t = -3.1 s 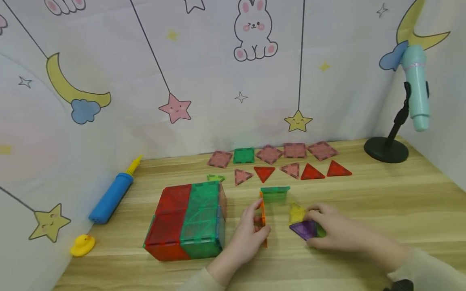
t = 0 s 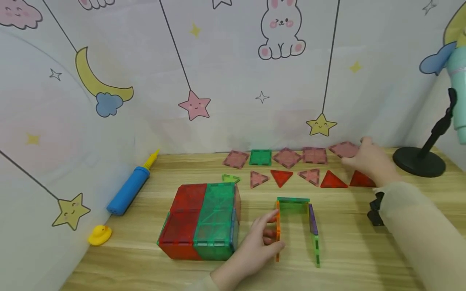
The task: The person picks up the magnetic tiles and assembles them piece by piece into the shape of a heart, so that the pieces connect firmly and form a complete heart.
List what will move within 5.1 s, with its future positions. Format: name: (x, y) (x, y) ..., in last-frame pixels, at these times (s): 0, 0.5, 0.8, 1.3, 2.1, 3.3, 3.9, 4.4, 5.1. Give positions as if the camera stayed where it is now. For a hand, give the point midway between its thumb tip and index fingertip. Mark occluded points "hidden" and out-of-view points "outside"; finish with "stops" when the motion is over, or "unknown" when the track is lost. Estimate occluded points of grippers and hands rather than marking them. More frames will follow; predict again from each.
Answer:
orange and green tile panel: (277, 230) (278, 230) (277, 230) (277, 231) (277, 230) (277, 230) (277, 221) (278, 219) (279, 228)
pink square tile: (345, 150) (297, 211) stops
pink square tile: (315, 155) (315, 155) (315, 155) (315, 155) (318, 157) (326, 161) (298, 241) (301, 251) (302, 249)
left hand: (277, 223) (277, 222) (276, 222) (276, 222) (277, 223) (275, 221) (274, 216) (279, 233) (281, 229)
right hand: (344, 152) (303, 205) (301, 210) (317, 174) (321, 159) (326, 163) (301, 238) (306, 236) (309, 225)

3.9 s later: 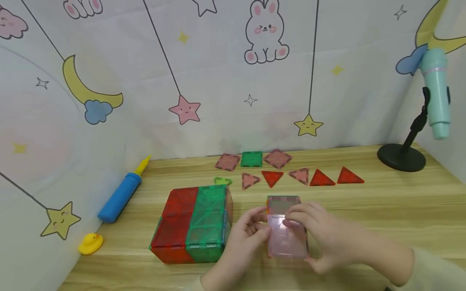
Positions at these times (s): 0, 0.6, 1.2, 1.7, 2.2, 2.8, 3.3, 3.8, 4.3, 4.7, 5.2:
orange and green tile panel: (268, 220) (269, 217) (271, 226) (296, 245) (303, 257) (304, 247) (304, 234) (304, 232) (304, 226) (304, 225) (300, 220)
yellow, purple and green tile panel: hidden hidden hidden hidden hidden hidden hidden hidden (309, 247) (301, 247) (296, 241)
green square tile: hidden hidden hidden (267, 226) (271, 236) (268, 229) hidden hidden hidden hidden hidden
pink square tile: (284, 205) (286, 210) (286, 210) (292, 222) (299, 232) (299, 221) (303, 213) hidden hidden hidden hidden
pink square tile: (288, 237) (291, 247) (293, 246) (317, 234) (327, 241) hidden hidden hidden hidden hidden (332, 250)
left hand: (264, 215) (270, 231) (272, 227) (274, 220) (282, 231) (280, 220) (282, 218) (283, 223) (283, 219) (283, 216) (272, 207)
right hand: (291, 234) (296, 232) (298, 222) (293, 224) (304, 235) (306, 226) (309, 216) stops

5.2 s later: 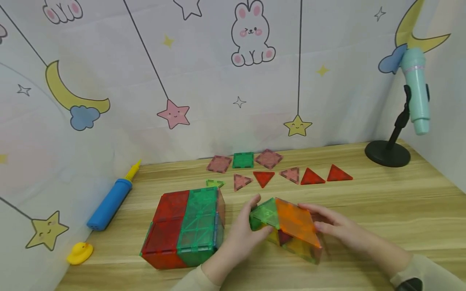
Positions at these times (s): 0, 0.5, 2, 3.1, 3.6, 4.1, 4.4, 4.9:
red and green tile box: (183, 228) (183, 228) (183, 228) (152, 220) (154, 227) stops
orange and green tile panel: (290, 219) (285, 220) (246, 217) (202, 216) stops
pink square tile: hidden hidden (262, 215) (220, 215) stops
pink square tile: (321, 247) (310, 245) (253, 248) (207, 243) (205, 243) stops
red triangle tile: (337, 175) (337, 175) (337, 175) (337, 175) (337, 175) (326, 170) (304, 172) hidden
red triangle tile: (311, 178) (311, 178) (311, 178) (307, 177) (302, 175) (302, 185) (299, 186) (281, 206)
pink triangle tile: (291, 175) (291, 175) (291, 175) (291, 175) (290, 175) (287, 187) (284, 187) (265, 197)
left hand: (263, 207) (259, 211) (235, 223) (197, 228) (249, 239) (271, 228) (275, 222) (269, 217)
right hand: (300, 212) (295, 218) (252, 211) (294, 185) (293, 186) (311, 176) (294, 182) (277, 205)

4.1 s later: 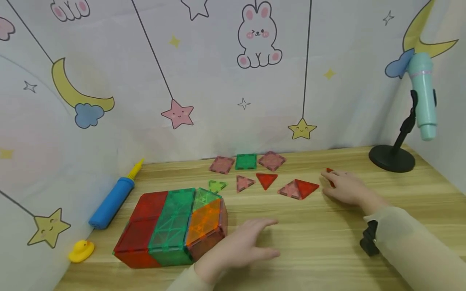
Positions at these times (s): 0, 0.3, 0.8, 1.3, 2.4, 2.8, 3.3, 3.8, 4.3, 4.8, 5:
red triangle tile: (331, 174) (309, 175) hidden hidden hidden hidden hidden hidden hidden hidden hidden
red triangle tile: (306, 188) (302, 189) (284, 208) (279, 215) (270, 254) stops
pink triangle tile: (291, 190) (287, 190) (268, 199) (268, 203) (263, 226) stops
red triangle tile: (267, 179) (267, 179) (267, 179) (267, 179) (267, 179) (264, 180) (251, 187) (256, 194) (239, 191) (254, 190) (276, 191)
pink triangle tile: (243, 183) (243, 183) (243, 183) (243, 183) (243, 183) (243, 183) (239, 183) (243, 193) (227, 192) (242, 193) (264, 194)
light green triangle tile: (216, 186) (216, 186) (216, 186) (216, 186) (216, 186) (216, 186) (216, 186) (216, 186) (216, 186) (232, 186) (253, 187)
left hand: (275, 231) (278, 225) (273, 219) (268, 215) (261, 217) (261, 219) stops
right hand: (315, 180) (298, 185) (281, 207) (273, 211) (260, 218) (268, 182) (254, 189) (258, 193) (247, 191) (263, 189) (285, 190)

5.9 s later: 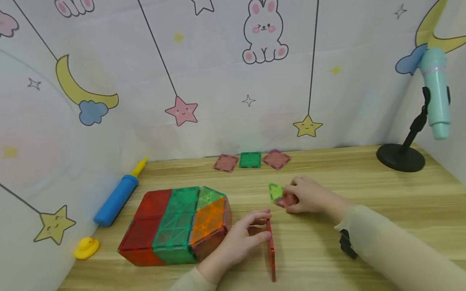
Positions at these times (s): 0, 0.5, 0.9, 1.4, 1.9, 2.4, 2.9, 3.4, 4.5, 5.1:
pink square tile: (276, 159) (276, 159) (276, 159) (276, 159) (276, 159) (276, 159) (276, 159) (276, 159) (290, 182) (274, 201)
red triangle tile: (272, 254) (272, 254) (272, 253) (272, 253) (272, 253) (272, 253) (271, 253) (271, 254) (269, 247) (265, 238)
pink triangle tile: (269, 228) (269, 228) (269, 227) (269, 227) (269, 227) (269, 226) (268, 227) (268, 227) (266, 221) (262, 214)
red triangle tile: hidden hidden (313, 239) (312, 263) (308, 257) stops
pink triangle tile: (285, 200) (289, 216) (289, 220) (305, 237) (305, 233) stops
light green triangle tile: (275, 191) (282, 202) (283, 209) (299, 221) (302, 215) (299, 217) stops
left hand: (266, 221) (267, 221) (267, 221) (267, 221) (266, 221) (267, 221) (266, 221) (267, 222) (264, 214) (259, 206)
right hand: (280, 201) (286, 216) (281, 216) (288, 214) (293, 210) (292, 213) (292, 203) (282, 167) (286, 185) (272, 197)

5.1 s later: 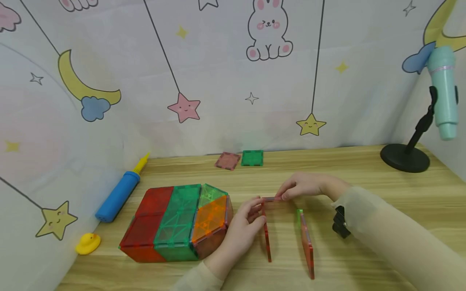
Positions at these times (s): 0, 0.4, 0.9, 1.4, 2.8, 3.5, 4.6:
pink square tile: (276, 200) (280, 203) (284, 208) (284, 211) (285, 211) (285, 211) hidden
green square tile: (252, 158) (252, 158) (252, 158) (252, 158) (273, 169) (306, 195) (290, 226)
red triangle tile: (267, 237) (268, 240) (270, 246) (270, 251) (270, 251) (271, 251) (271, 255)
pink triangle tile: (264, 213) (266, 215) (269, 220) (268, 223) (268, 223) (269, 223) (270, 228)
left hand: (261, 205) (263, 206) (268, 212) stops
right hand: (274, 196) (278, 199) (282, 204) (284, 210) (282, 182) (303, 196) (287, 226)

